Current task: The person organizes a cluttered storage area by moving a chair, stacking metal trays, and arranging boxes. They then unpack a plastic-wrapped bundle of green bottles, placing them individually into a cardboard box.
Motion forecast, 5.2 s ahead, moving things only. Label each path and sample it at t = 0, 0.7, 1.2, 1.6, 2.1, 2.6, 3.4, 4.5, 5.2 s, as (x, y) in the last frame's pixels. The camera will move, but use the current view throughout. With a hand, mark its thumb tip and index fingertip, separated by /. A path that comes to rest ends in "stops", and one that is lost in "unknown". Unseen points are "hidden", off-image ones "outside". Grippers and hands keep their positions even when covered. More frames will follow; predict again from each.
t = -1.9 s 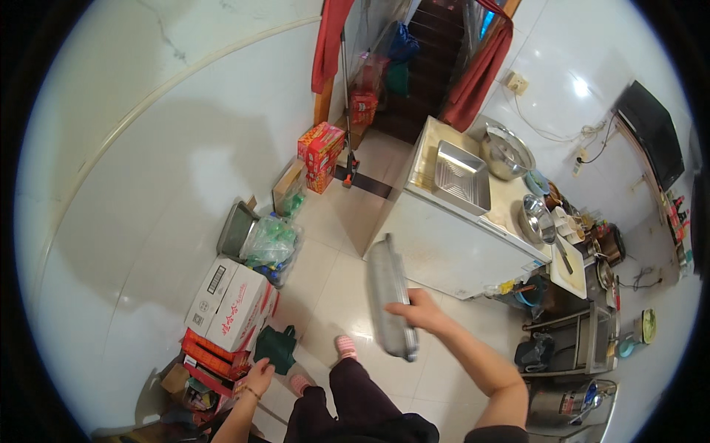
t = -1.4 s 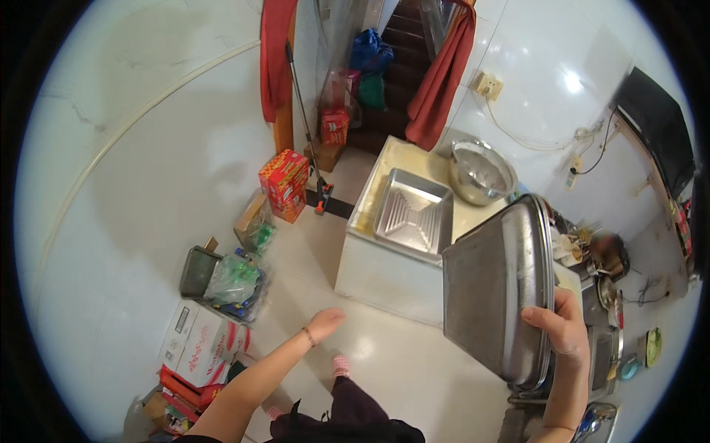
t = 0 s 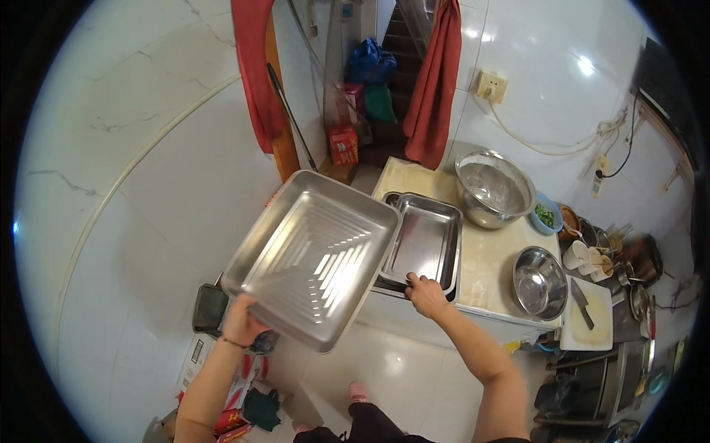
stack of metal trays: (422, 244) (398, 284) (398, 284) (398, 284) hidden hidden hidden hidden hidden
perforated steel tray: (313, 257) (404, 239) (384, 246) (384, 246) hidden hidden hidden hidden hidden
left hand: (253, 297)/(269, 287) (403, 252)/(404, 268) (321, 397)/(322, 397) outside outside outside outside outside outside
right hand: (410, 295)/(411, 293) (441, 303)/(462, 282) (379, 330)/(382, 320) outside outside (261, 362)/(265, 360) outside outside (177, 436)/(175, 431)

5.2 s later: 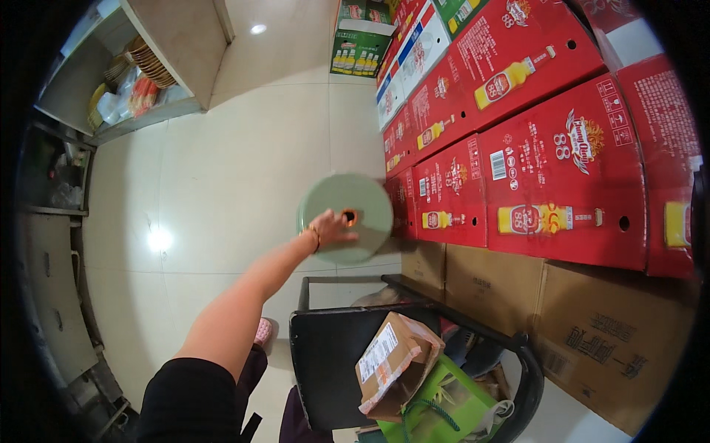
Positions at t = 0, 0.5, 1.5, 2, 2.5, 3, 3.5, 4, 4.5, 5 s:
black chair with bag and box: (377, 365) (370, 368) (337, 298) (304, 218) (319, 196) (329, 211) stops
round green plastic stool: (347, 218) (342, 93) (342, 93) (342, 93) hidden hidden hidden hidden hidden hidden
left hand: (333, 232)/(353, 232) (271, 275)/(255, 261) (263, 274)/(265, 287) (235, 199)/(248, 215) (326, 154)/(327, 111) (338, 158)/(327, 135) (289, 302)/(270, 275) (285, 393)/(269, 365) (293, 359)/(292, 337) (304, 333)/(307, 313)
right hand: outside outside/(483, 440) (453, 408)/(459, 405) (459, 302)/(463, 302) (496, 195)/(488, 211) (329, 435)/(336, 432) (361, 440)/(363, 438) (383, 430)/(381, 428) (349, 428)/(335, 432) (361, 438)/(356, 432)

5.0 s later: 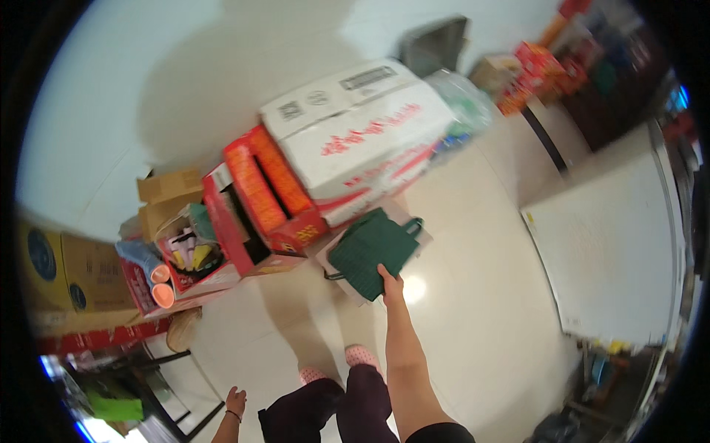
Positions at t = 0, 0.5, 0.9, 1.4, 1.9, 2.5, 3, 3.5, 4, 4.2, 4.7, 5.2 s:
plain metal tray: (435, 47) (435, 47) (435, 47) (435, 47) (435, 47) (435, 47) (435, 47) (435, 47) (428, 54) (450, 59) hidden hidden
small stool with green bag cover: (373, 253) (498, 390) (541, 382) (551, 368) (541, 372) stops
left hand: (244, 393)/(236, 387) (260, 392)/(249, 378) (324, 404)/(309, 392) (415, 425)/(404, 416) (413, 435)/(404, 427) outside outside/(250, 440) (321, 394)/(311, 389) (348, 360)/(337, 356) (327, 382)/(313, 380) (300, 319)/(297, 313) (319, 371)/(309, 368)
right hand: (381, 267)/(386, 267) (487, 389)/(495, 393) (531, 386)/(529, 390) (539, 377)/(534, 379) (481, 417)/(483, 417) (433, 393)/(438, 387) (408, 372)/(410, 369) (439, 181)/(441, 190) (408, 64)/(408, 69) (441, 70)/(437, 73) unknown

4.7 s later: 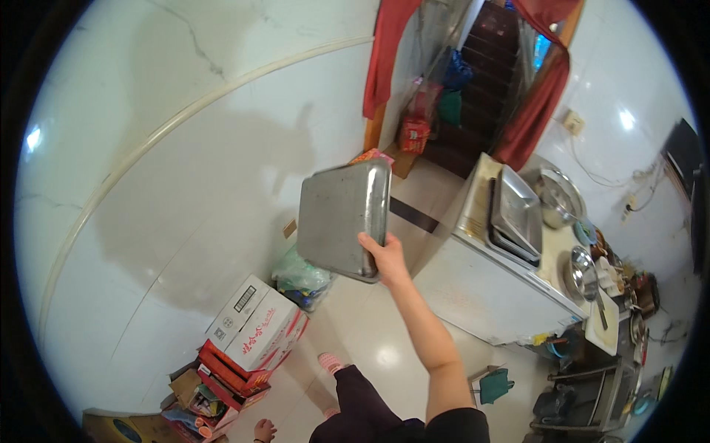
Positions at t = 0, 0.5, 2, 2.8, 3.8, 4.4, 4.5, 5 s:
plain metal tray: (345, 219) (532, 179) (525, 193) stops
plastic-wrapped bundle of green bottles: (300, 271) (300, 271) (300, 271) (300, 271) (300, 263) (340, 289) (357, 301) (421, 333)
left hand: (269, 421)/(269, 420) (286, 440)/(285, 441) outside (259, 417)/(258, 416) (273, 426)/(274, 428) (282, 424)/(281, 426) (287, 424)/(285, 425) (303, 426)/(298, 427)
right hand: (363, 237)/(365, 238) (525, 234)/(538, 238) (368, 349)/(363, 340) (322, 296)/(323, 283) (329, 251)/(329, 250) (370, 284)/(368, 283) (388, 293)/(386, 293) (455, 335)/(454, 335)

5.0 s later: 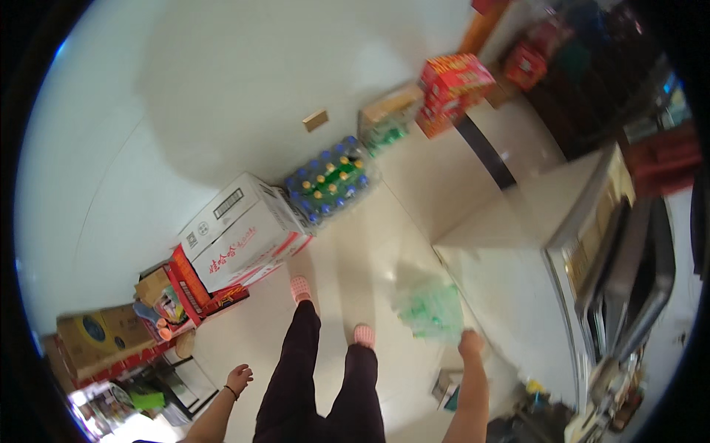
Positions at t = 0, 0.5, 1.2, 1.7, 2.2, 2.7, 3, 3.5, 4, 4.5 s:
plastic-wrapped bundle of green bottles: (430, 308) (437, 311) (445, 308) stops
shrink-wrapped pack of blue- and yellow-capped bottles: (330, 181) (330, 181) (329, 180) (331, 181) (333, 180) (333, 182) (339, 188) (356, 215) (373, 267) (378, 303)
left hand: (249, 371)/(247, 366) (276, 362)/(271, 357) (298, 340)/(282, 326) (296, 340)/(282, 328) (298, 340)/(284, 327) (298, 341)/(284, 328) (299, 343)/(285, 329) (305, 349)/(291, 335) (319, 369)/(304, 355) (316, 384)/(303, 371)
right hand: (463, 337)/(463, 336) (453, 318)/(454, 317) (319, 207)/(320, 195) (319, 204)/(319, 198) (316, 203)/(319, 201) (321, 210)/(323, 208) (337, 224)/(338, 222) (368, 258)/(368, 257) (370, 313)/(370, 312) (367, 345)/(368, 343)

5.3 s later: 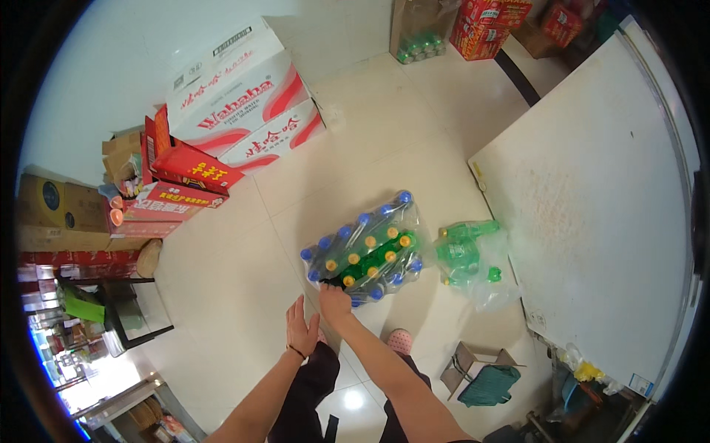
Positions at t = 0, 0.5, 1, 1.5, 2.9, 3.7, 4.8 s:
shrink-wrapped pack of blue- and yellow-capped bottles: (364, 253) (367, 249) (362, 254) (352, 269) (343, 269) (343, 267) (341, 262)
green bottle with yellow cap: hidden hidden hidden hidden (448, 248) (445, 271) (398, 289)
left hand: (316, 317)/(300, 299) (362, 298)/(359, 275) (347, 286)/(342, 273) (315, 280)/(305, 271) (362, 299)/(360, 291) (381, 302)/(386, 287) (387, 321)/(398, 302)
right hand: (327, 298)/(328, 290) (437, 224)/(440, 227) (421, 243)/(419, 247) (419, 283)/(423, 276) (433, 258)/(433, 254) (455, 273)/(463, 264) (419, 298)/(427, 283)

